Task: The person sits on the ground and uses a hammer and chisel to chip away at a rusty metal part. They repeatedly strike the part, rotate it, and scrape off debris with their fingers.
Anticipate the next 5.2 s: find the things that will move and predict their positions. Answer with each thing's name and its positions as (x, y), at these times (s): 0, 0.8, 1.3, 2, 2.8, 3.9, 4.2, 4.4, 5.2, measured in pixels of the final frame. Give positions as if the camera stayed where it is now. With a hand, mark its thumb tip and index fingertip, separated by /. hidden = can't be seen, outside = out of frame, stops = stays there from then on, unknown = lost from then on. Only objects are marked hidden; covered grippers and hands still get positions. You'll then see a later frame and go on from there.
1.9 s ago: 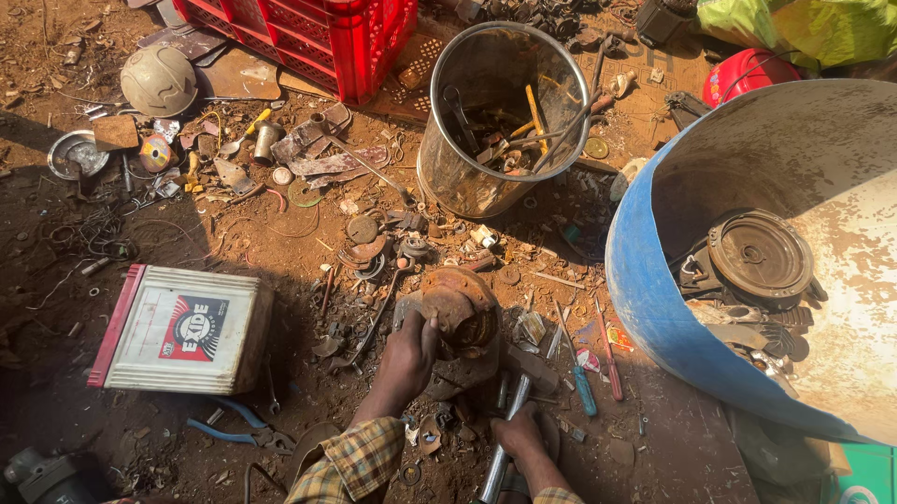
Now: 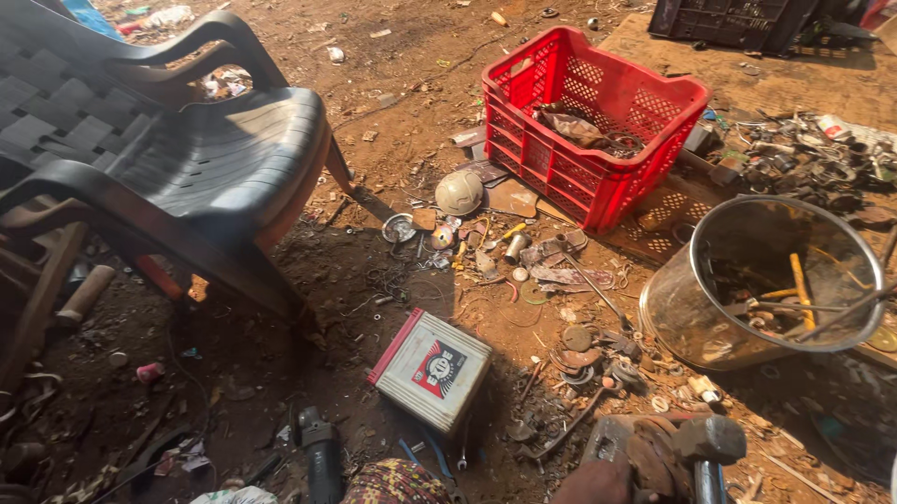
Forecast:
steel-handled hammer: hidden hidden (759, 481) outside outside outside outside (686, 503) (754, 488)
rusty round metal housing: (652, 455) (668, 453) (680, 482) (664, 482) (668, 479) (665, 481) (668, 478) (659, 472) (664, 479)
left hand: (649, 485)/(616, 463) (634, 468)/(613, 448) (613, 456)/(598, 437) (650, 493)/(630, 479) (647, 490)/(631, 477) (650, 491)/(626, 479) (657, 501)/(628, 482) outside/(626, 481) outside/(621, 457)

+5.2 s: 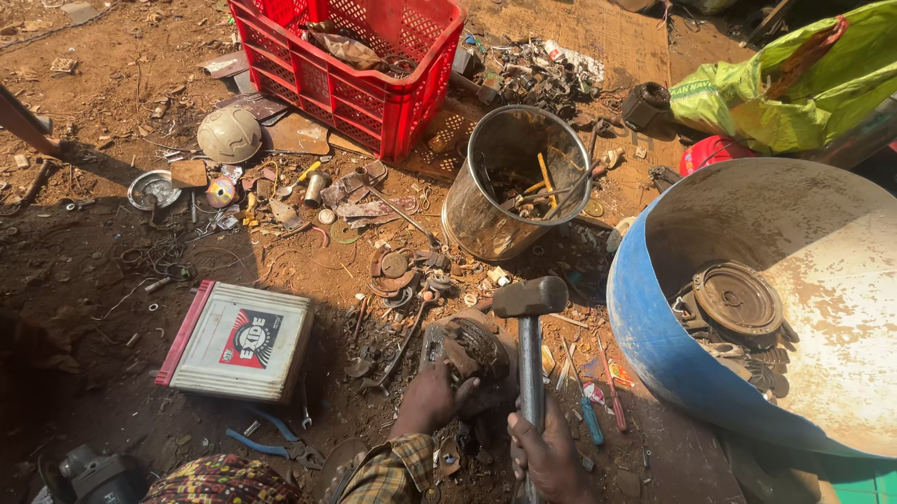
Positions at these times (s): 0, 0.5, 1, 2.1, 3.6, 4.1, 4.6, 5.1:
steel-handled hammer: (528, 339) (541, 391) (541, 401) (541, 403) hidden (581, 418) (564, 395) (565, 419)
rusty round metal housing: (472, 358) (477, 354) (482, 347) (489, 348) (518, 307) (472, 375) (474, 360) (476, 361)
left hand: (474, 383)/(438, 354) (479, 368)/(441, 331) (476, 341)/(454, 336) (441, 327)/(416, 306) (475, 284)/(474, 302) (417, 323)/(403, 327) (460, 365)/(429, 338) (464, 369)/(440, 336)
right hand: (513, 417)/(519, 405) (522, 431)/(527, 432) (524, 433)/(526, 435) (522, 428)/(521, 431) (539, 335)/(560, 313) (513, 398)/(522, 369) (550, 388)/(574, 373) (563, 443)/(588, 428)

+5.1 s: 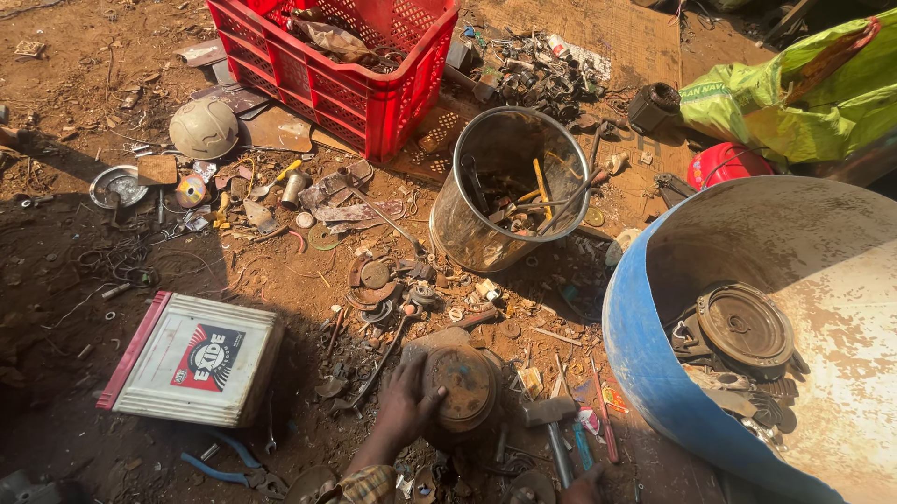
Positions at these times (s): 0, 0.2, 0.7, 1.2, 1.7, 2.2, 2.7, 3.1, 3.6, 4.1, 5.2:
steel-handled hammer: (556, 437) (556, 435) (545, 424) outside (485, 385) outside (836, 367) (665, 485) (864, 398) (505, 401) (730, 491)
left hand: (447, 391)/(423, 352) (448, 390)/(434, 346) (380, 352)/(383, 354) (366, 384)/(364, 386) (369, 394)/(352, 398) (370, 384)/(364, 389) (372, 389)/(365, 396) (366, 390)/(364, 395) (378, 382)/(377, 385) (368, 386)/(368, 393) (394, 381)/(391, 383)
right hand: (553, 464)/(581, 448) (550, 462)/(579, 446) (527, 451)/(541, 457) outside (476, 453)/(493, 429) (646, 413)/(674, 419) (629, 436)/(651, 419) (551, 408)/(567, 411) (618, 401)/(631, 404) (484, 453)/(496, 450) (550, 416)/(559, 418)

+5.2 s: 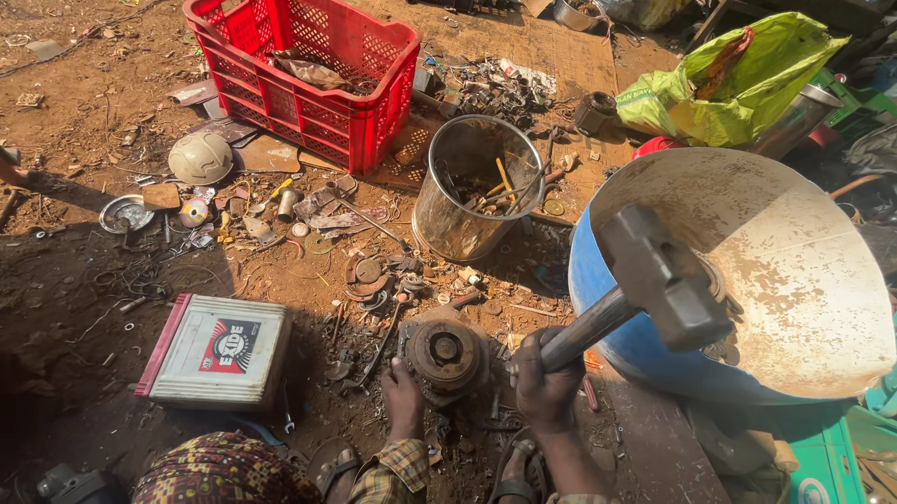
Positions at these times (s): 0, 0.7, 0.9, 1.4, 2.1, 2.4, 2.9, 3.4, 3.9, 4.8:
steel-handled hammer: (617, 308) (625, 313) (469, 362) (525, 379) (505, 392) (505, 398) (488, 414) stops
rusty round metal housing: (446, 353) (446, 353) (446, 353) (445, 354) (477, 348) (470, 351) (487, 363) (523, 368) (526, 361) (517, 374)
left hand: (394, 360)/(391, 369) (397, 359)/(401, 369) (397, 356)/(396, 365) (441, 363)/(413, 366) (473, 359)/(463, 338) (464, 364)/(445, 336) (480, 374)/(475, 343) (506, 376)/(502, 352) (424, 373)/(406, 283) (448, 390)/(447, 338)
right hand: (525, 349)/(532, 352) (533, 348)/(543, 349) (463, 422)/(475, 417) (505, 423)/(512, 428) (490, 447)/(518, 438) (489, 444)/(515, 438) (487, 427)/(510, 416) (510, 383)/(511, 351) (523, 378)/(536, 344) (524, 425)/(528, 385)

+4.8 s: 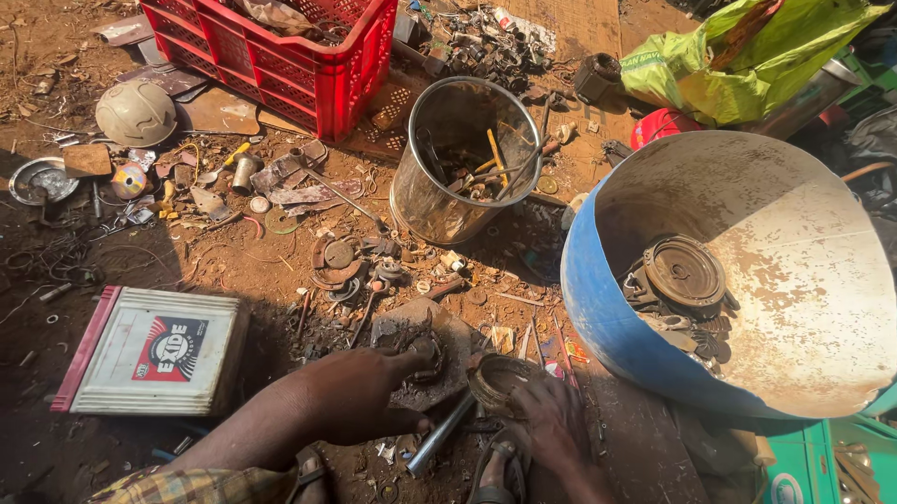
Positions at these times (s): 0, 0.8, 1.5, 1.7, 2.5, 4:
rusty round metal housing: (505, 384) (443, 394) (443, 391) (455, 362) (439, 375) (483, 290)
left hand: (426, 428)/(425, 355) (395, 366)/(378, 325) (425, 362)/(414, 364) (422, 341)/(414, 324) (422, 359)/(412, 317) (380, 331)/(341, 294)
right hand: (509, 429)/(514, 387) (464, 443)/(465, 413) (459, 449)/(456, 429) (473, 427)/(486, 392) (477, 387)/(467, 359) (407, 323)/(422, 312)

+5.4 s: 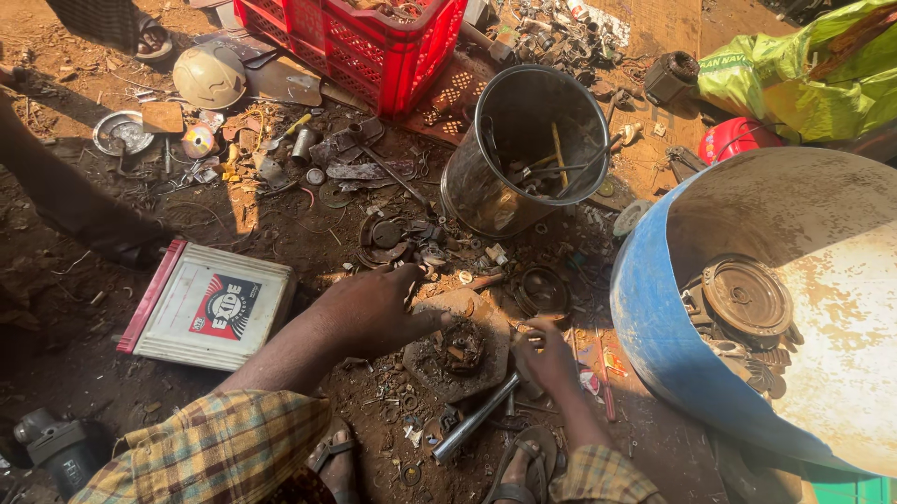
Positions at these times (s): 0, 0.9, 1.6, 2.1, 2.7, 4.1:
right hand: (518, 336)/(530, 320) (456, 345)/(462, 333) (518, 293)/(531, 280) (434, 353)/(439, 334) (461, 358)/(454, 338) (472, 353)/(472, 338)

